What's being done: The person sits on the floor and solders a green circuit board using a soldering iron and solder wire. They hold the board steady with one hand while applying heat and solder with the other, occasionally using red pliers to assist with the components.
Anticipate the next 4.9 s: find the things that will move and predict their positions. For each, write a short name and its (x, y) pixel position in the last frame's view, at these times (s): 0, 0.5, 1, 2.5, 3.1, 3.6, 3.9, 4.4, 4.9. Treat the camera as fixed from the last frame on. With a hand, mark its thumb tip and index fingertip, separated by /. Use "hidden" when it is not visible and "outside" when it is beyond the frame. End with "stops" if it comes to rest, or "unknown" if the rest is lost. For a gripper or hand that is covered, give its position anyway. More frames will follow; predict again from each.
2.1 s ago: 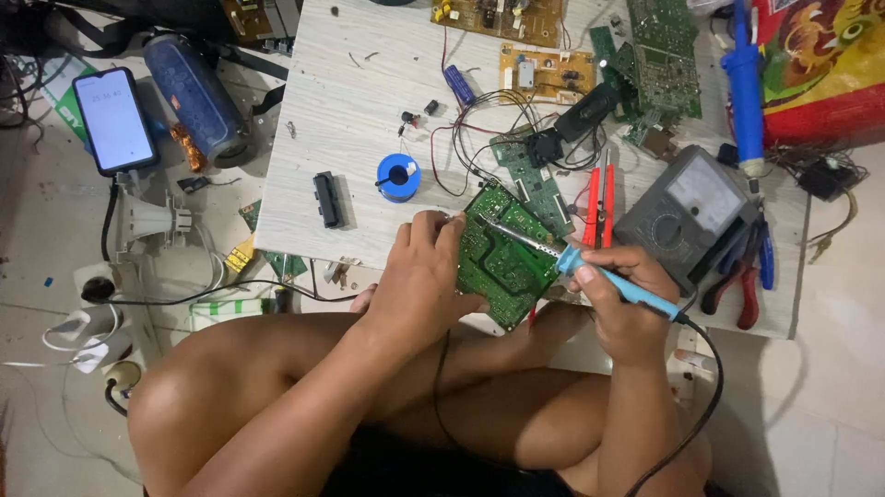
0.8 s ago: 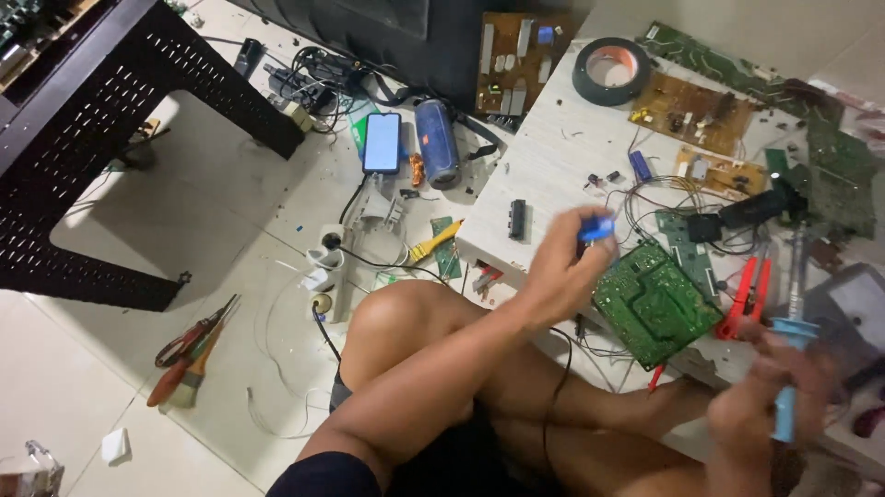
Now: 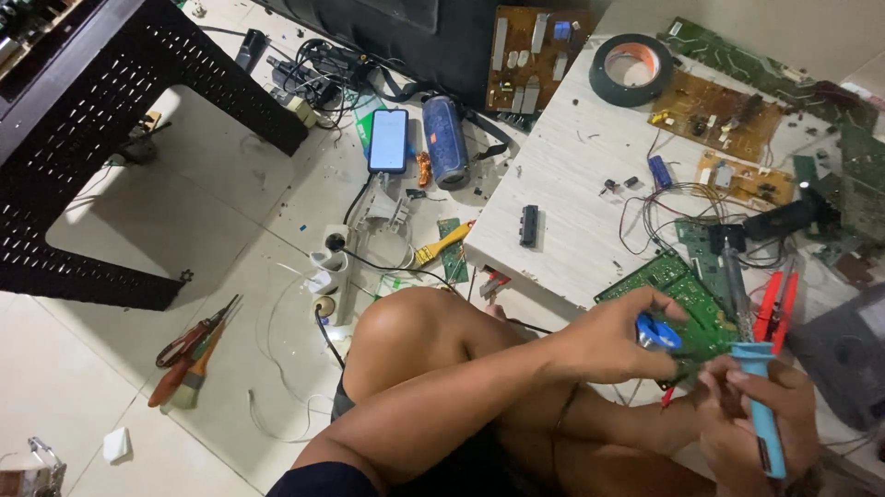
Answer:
light blue soldering iron: (754, 367) (770, 364) (741, 361) (720, 348) stops
blue solder wire spool: (657, 334) (620, 280) (593, 253) (599, 250) (602, 253) (607, 254) (610, 258) (615, 261) (623, 267)
left hand: (672, 368)/(678, 322) (645, 305)/(642, 259) (611, 272)/(611, 236) (614, 271)/(613, 232) (614, 271)/(615, 235) (619, 271)/(618, 234) (621, 272)/(620, 236) (623, 274)/(626, 238) (627, 274)/(636, 239)
right hand: (699, 371)/(721, 380) (730, 369)/(753, 376) (746, 363)/(756, 361) (724, 353)/(733, 348) (723, 354)/(731, 348) (725, 354)/(733, 349) (725, 355)/(732, 349) (729, 354)/(735, 350) (732, 357)/(738, 355)

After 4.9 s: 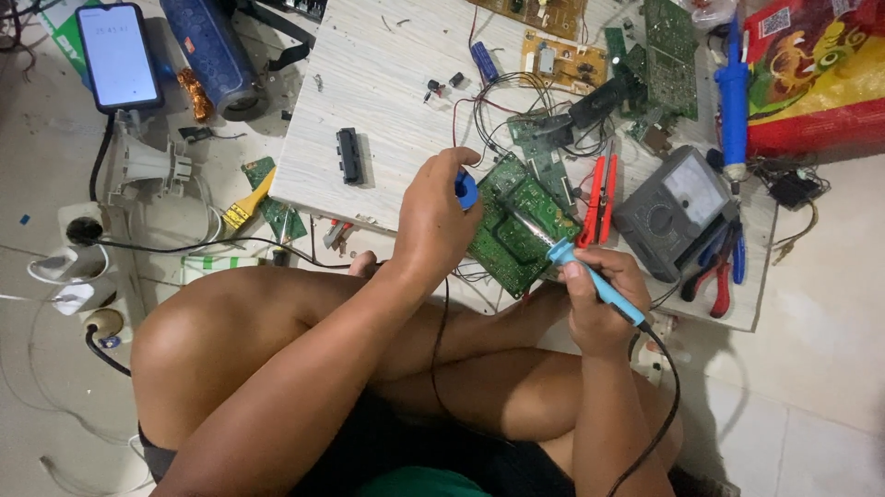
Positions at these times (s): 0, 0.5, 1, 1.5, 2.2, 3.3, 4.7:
blue solder wire spool: (465, 189) (463, 187) (463, 187) (465, 189) (461, 185) (472, 195) (481, 200)
left hand: (470, 197)/(472, 155) (473, 192)/(467, 151) (471, 196)/(468, 154) (470, 197)/(471, 156) (466, 199)/(465, 155) (473, 208)/(480, 158) (482, 213)/(493, 160)

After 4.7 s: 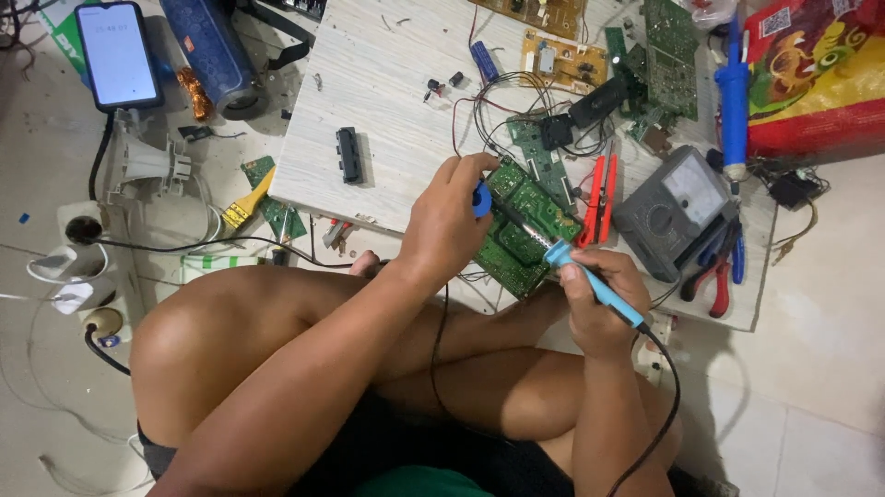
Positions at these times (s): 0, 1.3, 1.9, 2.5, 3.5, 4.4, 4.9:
light blue soldering iron: (566, 258) (602, 244) (589, 248) (619, 262) (607, 255) (619, 244) (583, 258)
blue solder wire spool: (481, 200) (468, 201) (511, 253) (518, 244) (508, 254) (429, 203) (441, 206)
left hand: (482, 213)/(493, 160) (490, 225)/(475, 160) (524, 281)/(526, 198) (528, 280)/(523, 214) (523, 281)/(521, 230) (461, 218)/(453, 203) (457, 224)/(450, 204)
right hand: (573, 261)/(576, 258) (602, 263)/(600, 249) (557, 273)/(581, 257) (574, 288)/(609, 269) (570, 281)/(596, 269) (639, 261)/(632, 245) (591, 260)/(592, 252)

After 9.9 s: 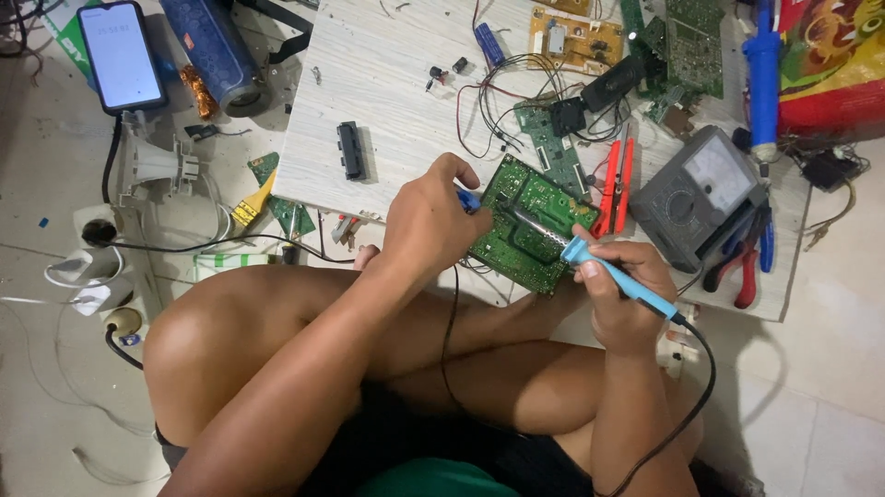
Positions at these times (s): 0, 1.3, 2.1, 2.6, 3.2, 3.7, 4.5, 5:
blue solder wire spool: (469, 200) (474, 205) (480, 207) (482, 206) (480, 206) (478, 208) (445, 153) (433, 160)
left hand: (480, 222)/(467, 194) (482, 223)/(470, 193) (484, 220)/(478, 191) (487, 220)/(481, 192) (484, 222)/(477, 191) (484, 222)/(477, 191) (462, 171)/(450, 122) (468, 285)/(473, 229)

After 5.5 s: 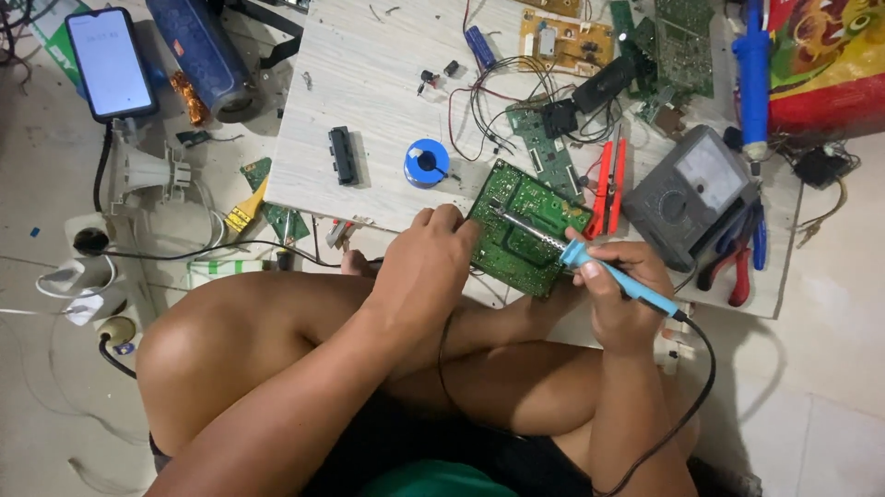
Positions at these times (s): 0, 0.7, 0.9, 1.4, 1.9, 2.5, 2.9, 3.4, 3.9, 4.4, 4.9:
left hand: (454, 253)/(466, 243) (455, 243)/(464, 238) (453, 246)/(464, 239) (454, 245)/(463, 240) (455, 246)/(466, 237) (453, 254)/(463, 242) (362, 270)/(346, 279) (396, 243)/(367, 239) (368, 234)/(365, 235) (379, 280)/(342, 267) (411, 272)/(384, 237)

